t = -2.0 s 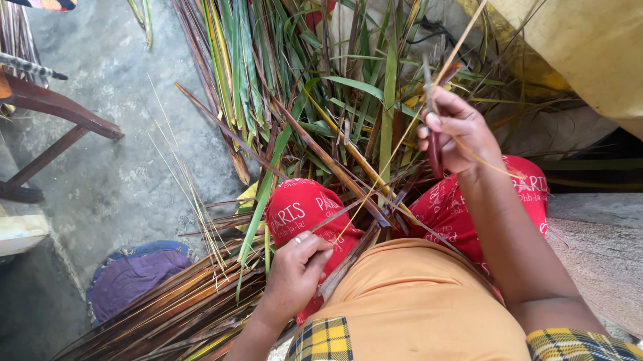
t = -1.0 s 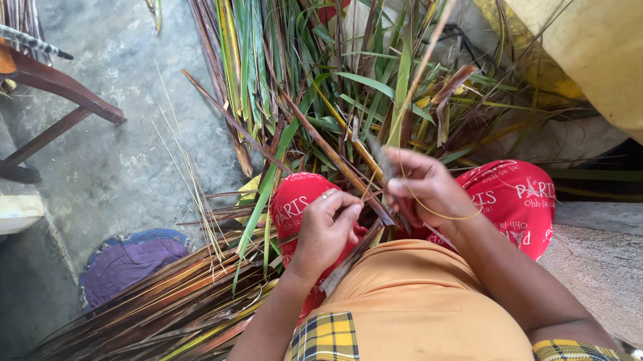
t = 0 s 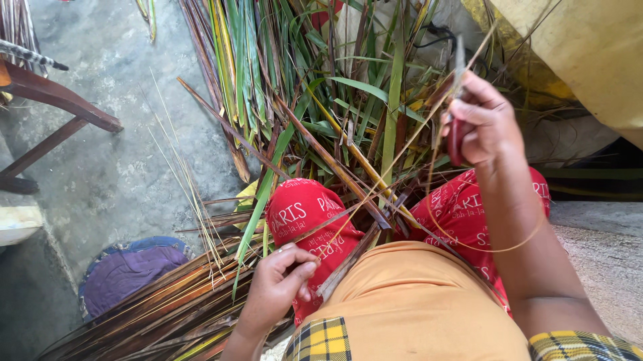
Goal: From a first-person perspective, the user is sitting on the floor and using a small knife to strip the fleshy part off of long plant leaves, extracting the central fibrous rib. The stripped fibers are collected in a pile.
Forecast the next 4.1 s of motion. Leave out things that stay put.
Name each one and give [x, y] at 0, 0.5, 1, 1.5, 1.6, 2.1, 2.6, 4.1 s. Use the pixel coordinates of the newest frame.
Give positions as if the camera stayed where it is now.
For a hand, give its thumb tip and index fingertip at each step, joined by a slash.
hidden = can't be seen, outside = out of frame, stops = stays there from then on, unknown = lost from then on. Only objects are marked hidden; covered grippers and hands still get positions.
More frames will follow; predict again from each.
small knife with dark red handle: [457, 102] [489, 83] [372, 188] [425, 141] [426, 141] [477, 104] [370, 204] [451, 126]
thin pale leaf rib: [407, 148] [305, 113] [391, 96] [427, 116] [429, 115] [432, 136] [396, 107] [433, 127]
left hand: [313, 265]/[319, 266] [278, 225]/[283, 225] [348, 194]/[350, 189] [347, 227]/[348, 229] [348, 233]/[349, 233] [318, 265]/[320, 263] [343, 212]/[347, 211] [338, 255]/[340, 258]
right hand: [450, 108]/[452, 76] [479, 90]/[503, 71] [372, 198]/[364, 156] [425, 152]/[424, 116] [425, 153]/[423, 119] [471, 109]/[475, 78] [372, 222]/[359, 180] [448, 134]/[444, 111]

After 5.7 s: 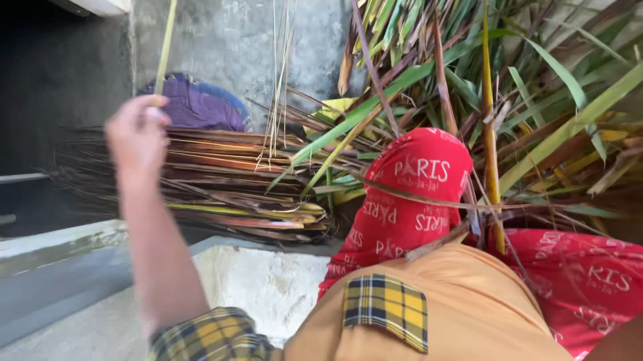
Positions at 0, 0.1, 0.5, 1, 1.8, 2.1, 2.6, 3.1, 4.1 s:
small knife with dark red handle: hidden [624, 166] [574, 210] [527, 201] [521, 196] [528, 182] [571, 201] outside [574, 215]
thin pale leaf rib: [166, 45] [205, 40] [240, 20] [278, 53] [278, 53] [278, 53] [278, 53] [278, 53] hidden
long brown palm leaf: [351, 45] [351, 45] [351, 45] [351, 45] [355, 38] [351, 37] [474, 107] [555, 173] [400, 159]
narrow reddish-brown leaf strip: [370, 65] [370, 65] [370, 65] [361, 47] [336, 37] stops
left hand: [153, 118]/[165, 102] [197, 121]/[203, 102] [238, 86]/[239, 76] [371, 111]/[384, 89] [349, 95]/[347, 102] [335, 131]/[352, 121] [617, 199]/[589, 213] [581, 196]/[595, 192] [563, 138]/[572, 136]

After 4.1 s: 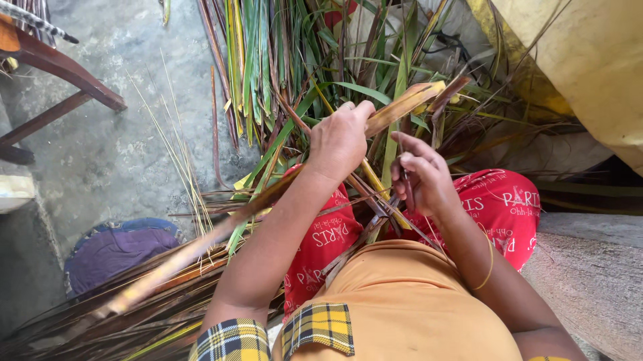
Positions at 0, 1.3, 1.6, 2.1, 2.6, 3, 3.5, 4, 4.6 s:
small knife with dark red handle: [405, 170] [400, 160] [418, 135] [386, 176] [374, 161] [369, 163] [386, 143] [380, 150] [381, 158]
long brown palm leaf: [271, 196] [283, 221] [269, 240] [251, 232] [212, 252] [206, 258] [195, 251] [207, 257] [212, 262]
left hand: [364, 125]/[368, 121] [364, 149]/[367, 162] [367, 161]/[361, 174] [354, 153]/[359, 156] [354, 160]/[356, 161] [348, 164]/[349, 166] [319, 155]/[321, 159] [338, 149]/[332, 158] [342, 154]/[337, 164]
right hand: [405, 159]/[396, 133] [395, 163]/[415, 118] [411, 146]/[418, 112] [384, 178]/[376, 150] [375, 167]/[370, 162] [371, 171]/[368, 169] [386, 153]/[383, 144] [379, 163]/[375, 147] [380, 166]/[376, 151]

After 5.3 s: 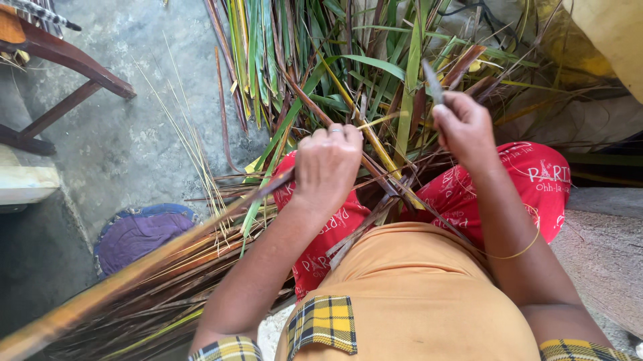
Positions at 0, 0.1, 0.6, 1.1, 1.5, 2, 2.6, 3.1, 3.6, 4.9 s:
small knife with dark red handle: [439, 100] [446, 90] [491, 66] [432, 101] [409, 155] [403, 155] [395, 127] [416, 109] [417, 106] [414, 144]
long brown palm leaf: [186, 241] [193, 159] [461, 70] [431, 56] [438, 62] [453, 63] [413, 78] [406, 103] [393, 132] [364, 169]
left hand: [343, 141]/[345, 131] [358, 144]/[361, 141] [410, 150]/[425, 132] [395, 132]/[403, 140] [399, 130]/[404, 141] [391, 152]/[397, 158] [356, 182]/[359, 194] [329, 216]/[338, 227] [308, 267]/[300, 285] [329, 225]/[331, 232]
right hand: [438, 109]/[432, 100] [435, 97]/[436, 86] [452, 77]/[461, 31] [429, 111]/[426, 88] [404, 160]/[409, 131] [401, 164]/[415, 158] [384, 144]/[399, 136] [407, 116]/[405, 108] [412, 115]/[408, 94] [416, 168]/[414, 151]

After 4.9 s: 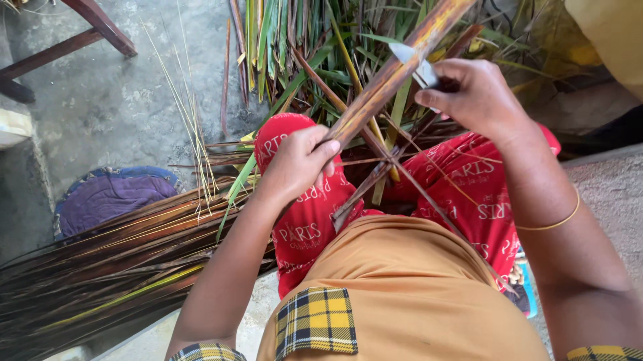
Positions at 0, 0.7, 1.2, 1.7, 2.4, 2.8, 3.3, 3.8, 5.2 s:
small knife with dark red handle: [425, 74] [442, 55] [453, 71] [460, 66] [449, 59] [434, 80] [477, 47] [371, 121] [439, 65]
long brown palm leaf: [377, 92] [338, 157] [332, 169] [315, 166] [310, 111] [460, 50] [412, 63] [399, 39] [370, 116]
split-off brown leaf blade: hidden hidden hidden [370, 130] [343, 94] [372, 88] [409, 81] stops
left hand: [336, 145]/[337, 154] [291, 208]/[288, 226] [282, 216]/[273, 236] [271, 205]/[272, 220] [265, 176]/[266, 188] [384, 116]/[381, 118] [288, 153]/[300, 156] [357, 116]/[368, 125] [240, 213]/[249, 207]
right hand: [424, 100]/[424, 83] [434, 61]/[431, 51] [453, 53]/[437, 48] [459, 52]/[446, 40] [447, 49]/[452, 27] [440, 79]/[419, 69] [483, 34]/[468, 28] [370, 136]/[370, 95] [431, 72]/[431, 58]

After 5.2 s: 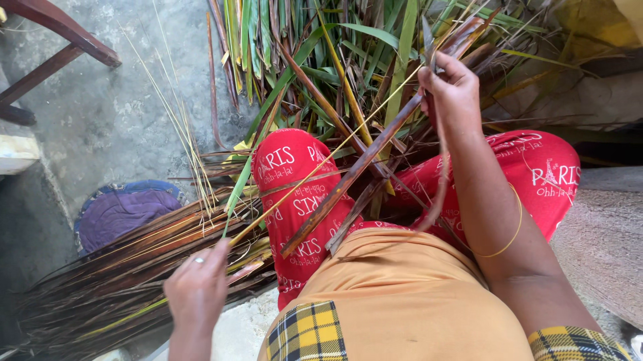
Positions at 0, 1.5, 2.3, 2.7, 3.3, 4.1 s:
small knife with dark red handle: [430, 65] [407, 92] [390, 98] [379, 112] [402, 98] [410, 92]
long brown palm leaf: [352, 135] [396, 70] [396, 56] [386, 64] [396, 69] [383, 105]
left hand: [224, 251]/[232, 243] [355, 154]/[362, 145] [362, 140]/[371, 145] [348, 160]/[360, 160] [347, 180]/[359, 178] [304, 246]/[317, 250]
right hand: [421, 75]/[420, 58] [397, 100]/[402, 62] [387, 104]/[389, 77] [377, 126]/[373, 87] [396, 110]/[398, 72] [406, 99]/[407, 58]

